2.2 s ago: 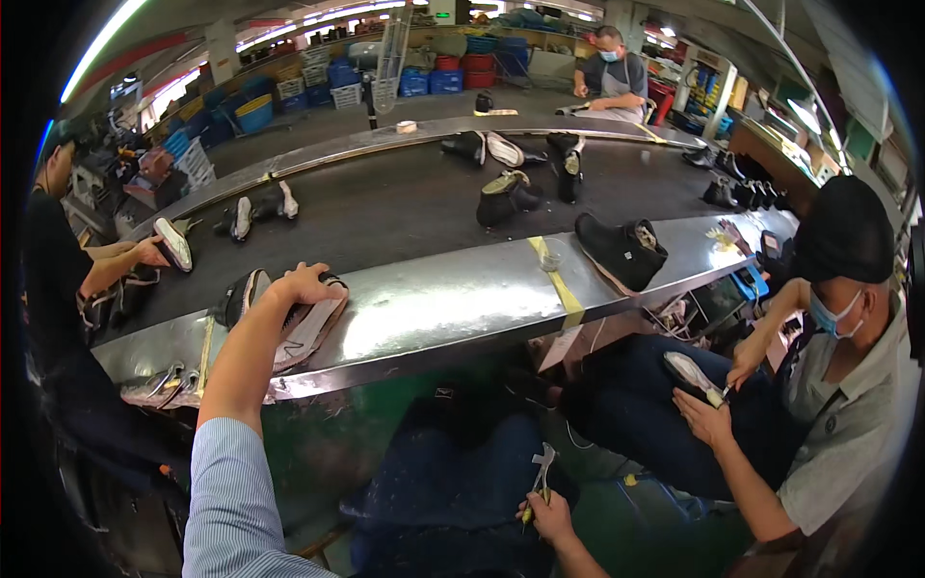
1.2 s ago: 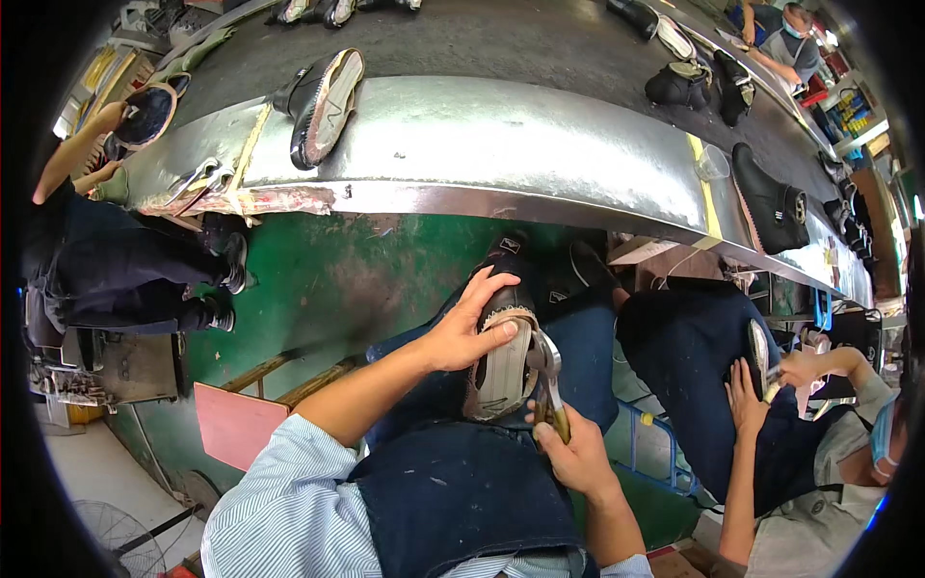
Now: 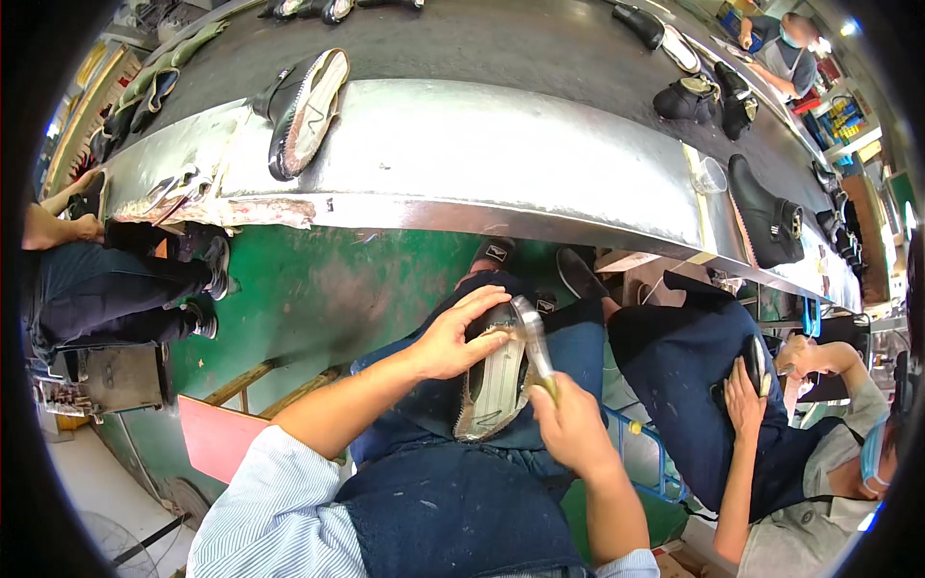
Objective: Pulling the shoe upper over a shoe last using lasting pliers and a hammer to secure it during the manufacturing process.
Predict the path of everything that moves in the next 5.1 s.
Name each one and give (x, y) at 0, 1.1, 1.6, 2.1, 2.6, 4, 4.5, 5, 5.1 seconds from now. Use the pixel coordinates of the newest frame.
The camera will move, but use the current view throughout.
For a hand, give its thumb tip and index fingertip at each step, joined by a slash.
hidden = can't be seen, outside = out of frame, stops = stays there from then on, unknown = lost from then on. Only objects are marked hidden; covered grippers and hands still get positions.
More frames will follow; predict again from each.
black ankle boot on a last: (494, 373) (554, 353) (563, 371) (559, 382) (572, 392) (573, 382) (578, 376) (567, 381) (567, 379)
lasting pliers with yellow handles: (536, 348) (587, 422) (588, 436) (586, 395) (591, 434) (589, 415) (587, 400) (601, 338) (598, 352)
left hand: (503, 341)/(508, 296) (509, 379)/(532, 322) (578, 314)/(585, 346) (564, 336)/(564, 363) (552, 368)/(559, 359) (568, 388)/(557, 340) (565, 389)/(587, 350) (562, 382)/(579, 350) (563, 383)/(580, 352)
right hand: (537, 389)/(541, 385) (553, 456)/(565, 426) (581, 457)/(573, 445) (576, 426)/(571, 425) (593, 469)/(602, 439) (592, 444)/(600, 419) (574, 427)/(562, 425) (604, 371)/(605, 388) (599, 371)/(604, 389)

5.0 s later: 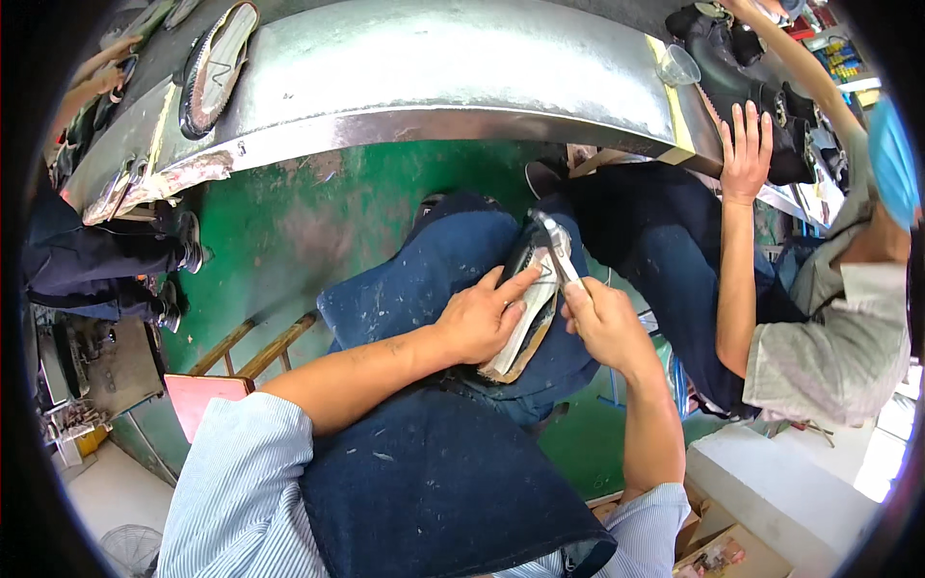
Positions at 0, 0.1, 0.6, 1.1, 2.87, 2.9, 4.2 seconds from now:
black ankle boot on a last: (523, 303) (524, 301) (527, 299) (525, 297) (527, 276) (510, 273) (511, 300)
lasting pliers with yellow handles: (559, 253) (556, 269) (561, 281) (537, 321) (577, 351) (577, 352) (536, 346)
left hand: (518, 305)/(535, 267) (519, 307)/(537, 270) (521, 303)/(508, 246) (503, 345)/(493, 264) (518, 214)/(539, 244) (480, 163)/(538, 216) (504, 342)/(480, 279)
right hand: (564, 291)/(570, 311) (557, 291)/(568, 312) (563, 302)/(560, 323) (543, 345)/(552, 342) (584, 363)/(555, 353) (585, 363)/(556, 353) (553, 380)/(560, 344)

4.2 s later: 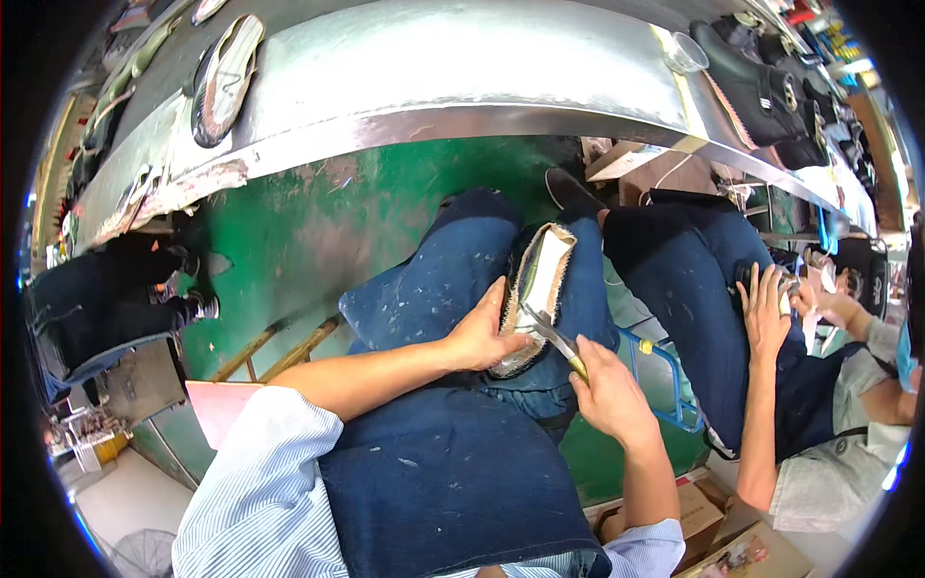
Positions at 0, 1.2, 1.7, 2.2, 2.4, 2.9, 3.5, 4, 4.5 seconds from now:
black ankle boot on a last: (532, 298) (542, 286) (542, 282) (536, 290) (536, 297) (532, 301) (543, 290) (521, 305) (396, 264)
lasting pliers with yellow handles: (558, 342) (566, 342) (570, 310) (590, 314) (581, 280) (551, 321) (616, 293) (586, 305) (597, 322)
left hand: (526, 340)/(500, 277) (513, 290)/(509, 266) (525, 313)/(544, 275) (528, 309)/(545, 270) (532, 316)/(551, 277) (515, 318)/(501, 272) (525, 323)/(514, 254) (485, 356)/(490, 260) (310, 274)/(352, 221)
right hand: (576, 376)/(582, 340) (575, 378)/(584, 344) (575, 335)/(582, 318) (597, 339)/(602, 339) (583, 307)/(584, 303) (558, 352)/(565, 346) (599, 299)/(589, 294) (554, 331)/(554, 307) (580, 332)/(573, 328)

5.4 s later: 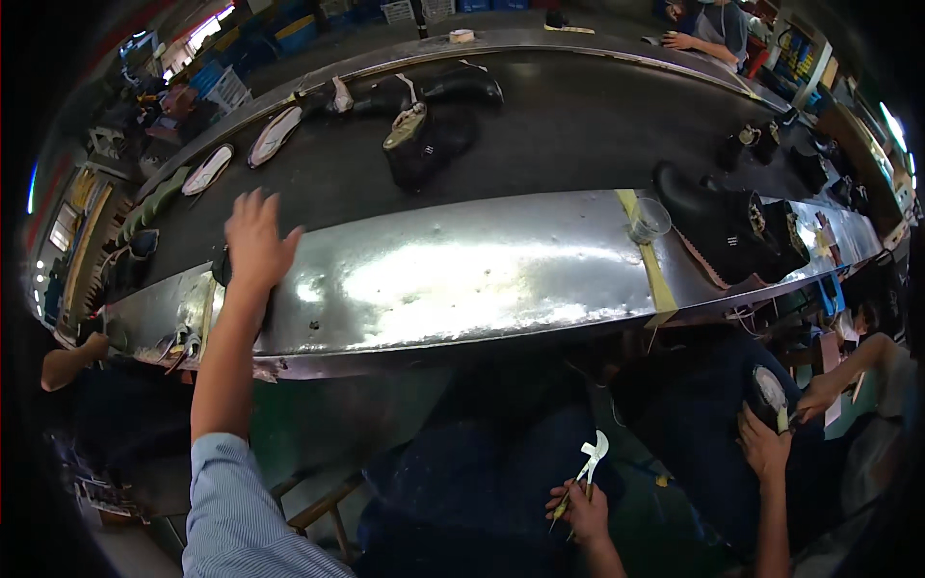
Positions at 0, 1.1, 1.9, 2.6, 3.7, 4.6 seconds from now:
black ankle boot on a last: (227, 272) (491, 493) (505, 501) (506, 493) (515, 503) (509, 495)
lasting pliers with yellow handles: (584, 473) (544, 460) (548, 500) (548, 482) (580, 443) (576, 510)
left hand: (293, 233)/(271, 195) (494, 509)/(479, 433) (529, 460)/(544, 427) (532, 448)/(540, 422) (492, 525)/(493, 474) (505, 523)/(502, 468)
right hand: (573, 484)/(565, 484) (505, 506)/(533, 471) (535, 527)/(533, 513) (543, 507)/(550, 502) (547, 474)/(562, 445) (564, 535)/(562, 516)

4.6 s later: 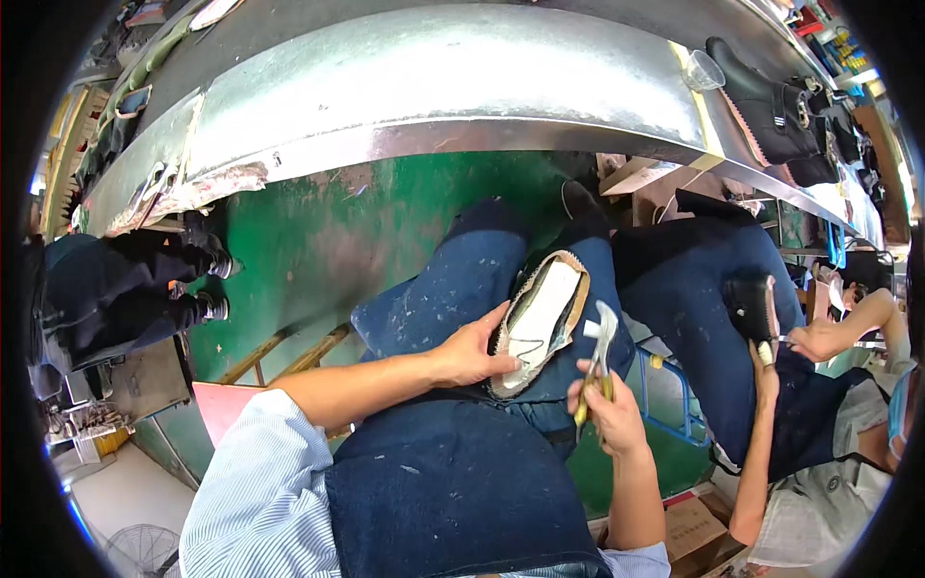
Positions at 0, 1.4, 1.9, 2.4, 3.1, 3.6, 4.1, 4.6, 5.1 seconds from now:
black ankle boot on a last: (538, 322) (559, 302) (560, 303) (544, 324) (537, 295) (533, 302) (542, 304) stops
lasting pliers with yellow handles: (597, 360) (585, 354) (584, 340) (560, 343) (551, 305) (576, 329) (580, 297) (608, 284) (576, 278)
left hand: (519, 366)/(517, 303) (533, 372)/(518, 304) (548, 366)/(523, 286) (525, 354)/(522, 298) (524, 261)/(551, 277) (536, 280)/(519, 260) (544, 281)/(538, 238) (541, 294)/(557, 266) (541, 298)/(519, 259)
right hand: (583, 389)/(579, 367) (595, 385)/(595, 355) (597, 374)/(613, 372) (568, 365)/(578, 355) (554, 329)/(565, 328) (568, 355)/(563, 362) (580, 320)/(586, 313) (601, 313)/(592, 330) (580, 295)/(584, 313)

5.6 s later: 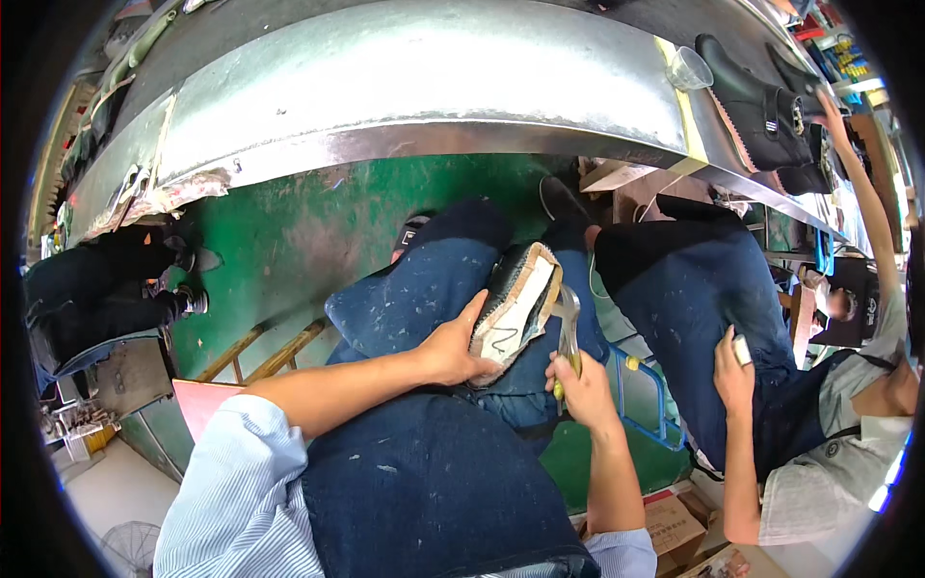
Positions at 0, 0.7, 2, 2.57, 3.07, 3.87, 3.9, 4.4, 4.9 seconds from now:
black ankle boot on a last: (515, 308) (483, 293) (481, 306) (488, 309) (489, 305) (524, 321) (524, 322) (534, 333) (531, 311)
lasting pliers with yellow handles: (567, 340) (503, 331) (480, 339) (489, 323) (561, 362) (568, 388) (563, 388) (558, 378) (531, 360)
left hand: (496, 364)/(483, 296) (454, 282)/(466, 253) (475, 298)/(441, 278) (462, 312)/(455, 288) (410, 347)/(452, 318) (522, 269)/(529, 294) (513, 276)/(526, 303) (518, 299)/(526, 297) (529, 315)/(525, 266)
right hand: (555, 359)/(551, 364) (501, 364)/(501, 344) (488, 380)/(496, 369) (484, 357)/(493, 344) (561, 383)/(538, 373) (556, 412)/(550, 399) (554, 417)/(549, 404) (562, 414)/(576, 383) (514, 383)/(523, 375)

